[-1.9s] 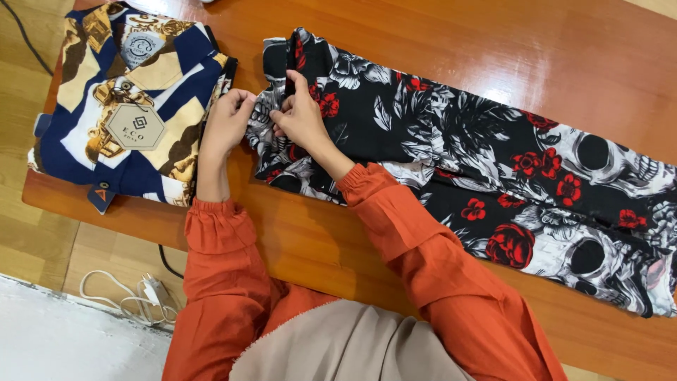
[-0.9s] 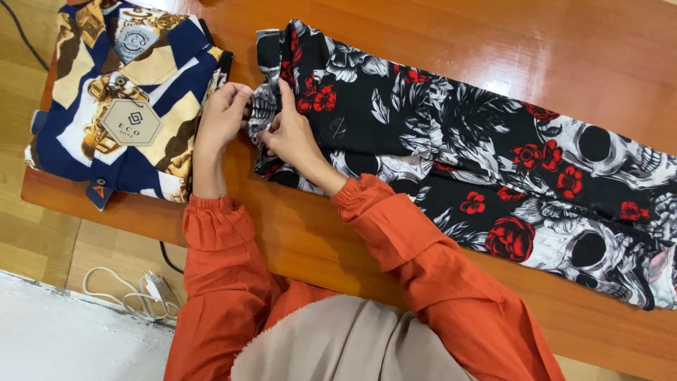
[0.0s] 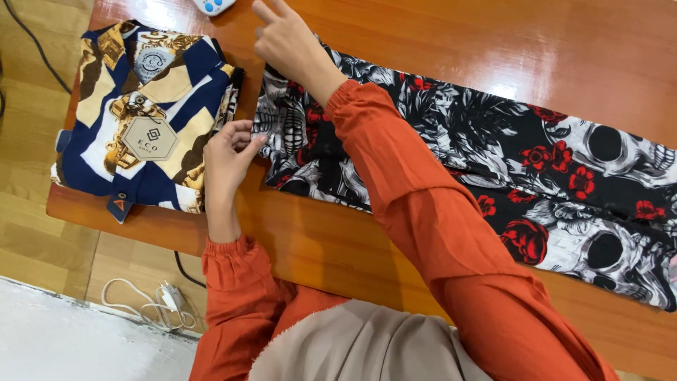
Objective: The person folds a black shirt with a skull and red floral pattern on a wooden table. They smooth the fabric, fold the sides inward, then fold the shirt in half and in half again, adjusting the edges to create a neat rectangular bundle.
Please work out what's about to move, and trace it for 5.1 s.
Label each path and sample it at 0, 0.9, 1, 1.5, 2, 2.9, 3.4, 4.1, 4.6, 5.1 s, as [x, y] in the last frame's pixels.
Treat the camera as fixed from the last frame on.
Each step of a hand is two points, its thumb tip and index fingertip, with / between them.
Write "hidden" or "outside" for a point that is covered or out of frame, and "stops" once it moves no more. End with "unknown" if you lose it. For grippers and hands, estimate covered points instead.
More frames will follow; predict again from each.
black shirt with skull and red floral pattern: [465, 161] [473, 173] [466, 169] [466, 170] [474, 172] [458, 183] stops
left hand: [264, 139]/[253, 127] [328, 103]/[318, 62] [390, 106]/[390, 66] [385, 118]/[378, 77] [465, 190]/[471, 179] [470, 192]/[464, 185] [472, 187]/[470, 182] [468, 196]/[465, 183] [472, 179]/[473, 179] [463, 187]/[471, 184]
right hand: [264, 42]/[271, 44] [525, 133]/[553, 116] [470, 120]/[498, 97] outside [657, 222]/outside outside outside [657, 248]/outside [674, 233]/outside outside

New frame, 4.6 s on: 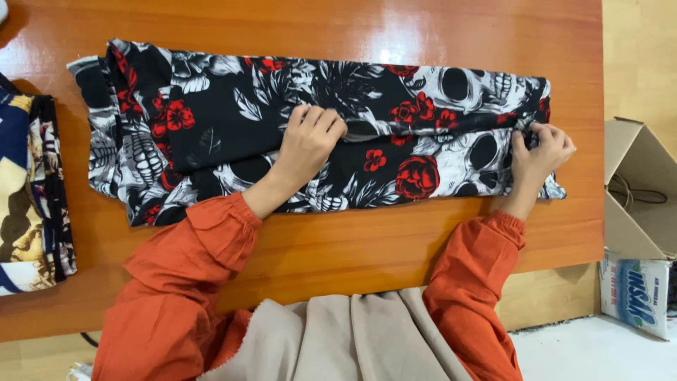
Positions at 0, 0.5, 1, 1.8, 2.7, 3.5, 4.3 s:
black shirt with skull and red floral pattern: [338, 133] [337, 133] [341, 128] [337, 130] [334, 130] [335, 128] [324, 133]
left hand: [340, 128]/[340, 128] [336, 139]/[342, 133] [338, 198]/[352, 182] [210, 156]/[200, 157] [185, 141]/[179, 145] [164, 131]/[161, 130] [151, 136]/[152, 128]
right hand: [517, 131]/[530, 128] [553, 138]/[562, 134] [541, 195]/[568, 195] [395, 161]/[394, 155] [297, 155]/[291, 145] [555, 160]/[569, 152] [528, 134]/[534, 139]

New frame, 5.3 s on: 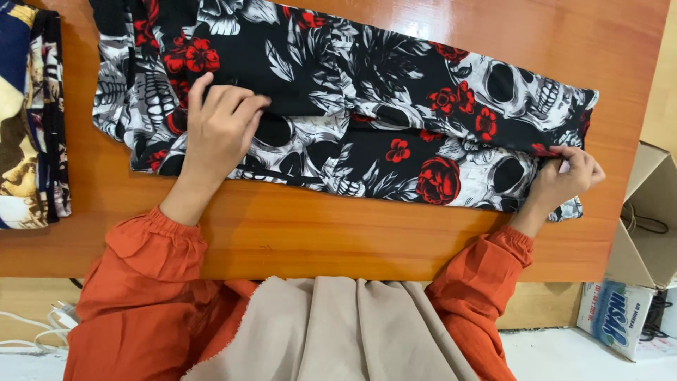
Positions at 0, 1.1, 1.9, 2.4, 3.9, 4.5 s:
black shirt with skull and red floral pattern: [362, 112] [367, 108] [376, 120] [379, 114] [374, 108] [378, 109]
left hand: [257, 106]/[263, 98] [382, 117]/[382, 69] [377, 122]/[383, 77] [381, 113]/[385, 68] [412, 166]/[420, 113] [410, 164]/[418, 113]
right hand: [559, 158]/[551, 151] [564, 94]/[580, 83] [440, 114]/[459, 85] [519, 92]/[550, 86] [437, 95]/[463, 67] [441, 99]/[474, 69]

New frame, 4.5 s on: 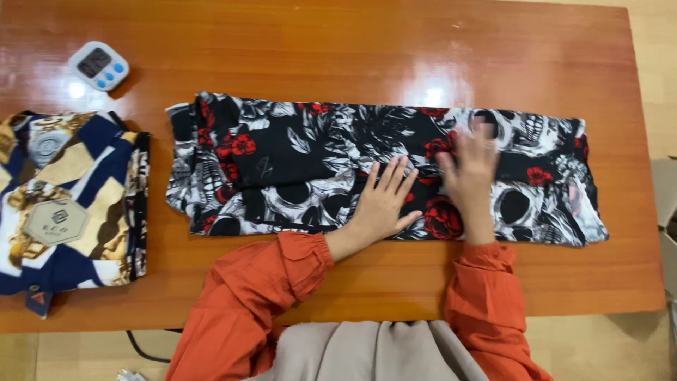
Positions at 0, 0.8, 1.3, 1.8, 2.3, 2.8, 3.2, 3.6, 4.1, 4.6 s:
right hand: [436, 155]/[456, 127] [500, 150]/[533, 140] [502, 150]/[534, 141] [502, 150]/[533, 141] [503, 150]/[534, 141] [502, 150]/[534, 142] [503, 153]/[534, 144] [530, 150]/[552, 149] [408, 176]/[409, 146] [521, 146]/[542, 135]

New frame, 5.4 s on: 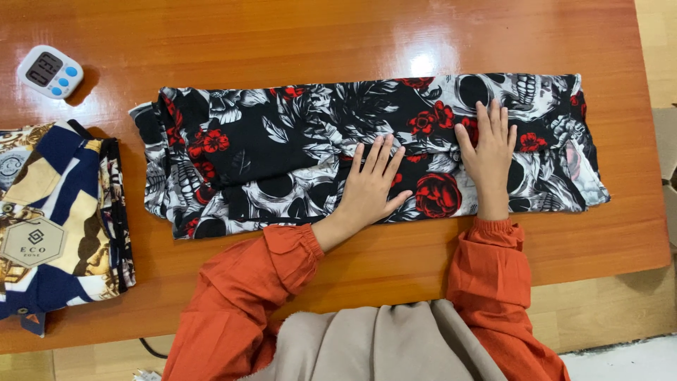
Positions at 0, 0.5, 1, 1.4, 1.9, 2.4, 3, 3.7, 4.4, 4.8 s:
black shirt with skull and red floral pattern: [369, 151] [369, 152] [369, 152] [369, 152] [369, 153] [369, 160] [362, 154] [339, 160] [323, 158] [318, 157]
left hand: [412, 192]/[405, 146] [412, 191]/[404, 146] [412, 191]/[405, 146] [412, 191]/[404, 146] [412, 192]/[404, 147] [469, 146]/[463, 105] [521, 109]/[514, 84] [389, 84]/[422, 65] [382, 79]/[365, 85] [365, 81]/[358, 80]
right hand: [455, 128]/[478, 103] [456, 127]/[478, 103] [456, 128]/[478, 103] [456, 128]/[478, 104] [461, 128]/[482, 106] [566, 194]/[583, 214] [561, 169]/[579, 175] [406, 208]/[400, 174] [397, 205]/[393, 195] [379, 155]/[382, 130]

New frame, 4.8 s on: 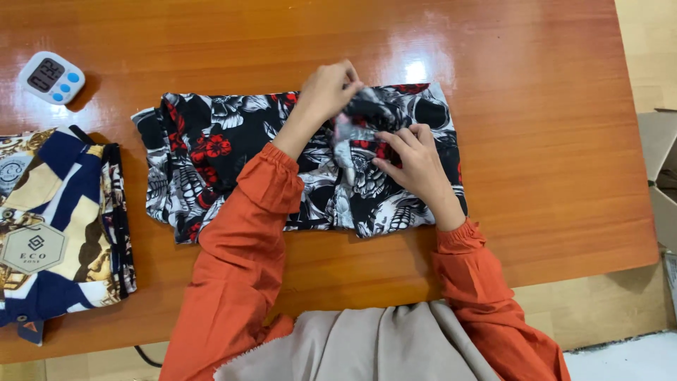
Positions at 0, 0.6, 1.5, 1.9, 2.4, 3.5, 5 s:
left hand: [361, 86]/[354, 84] [351, 113]/[339, 95] [316, 104]/[310, 89] [338, 95]/[328, 96] [340, 91]/[337, 79] [331, 75]/[333, 63] [369, 129]/[347, 87]
right hand: [375, 159]/[378, 134] [390, 158]/[384, 159] [401, 96]/[399, 86] [423, 93]/[416, 89] [421, 82]/[428, 65] [345, 179]/[329, 172] [414, 110]/[422, 79]

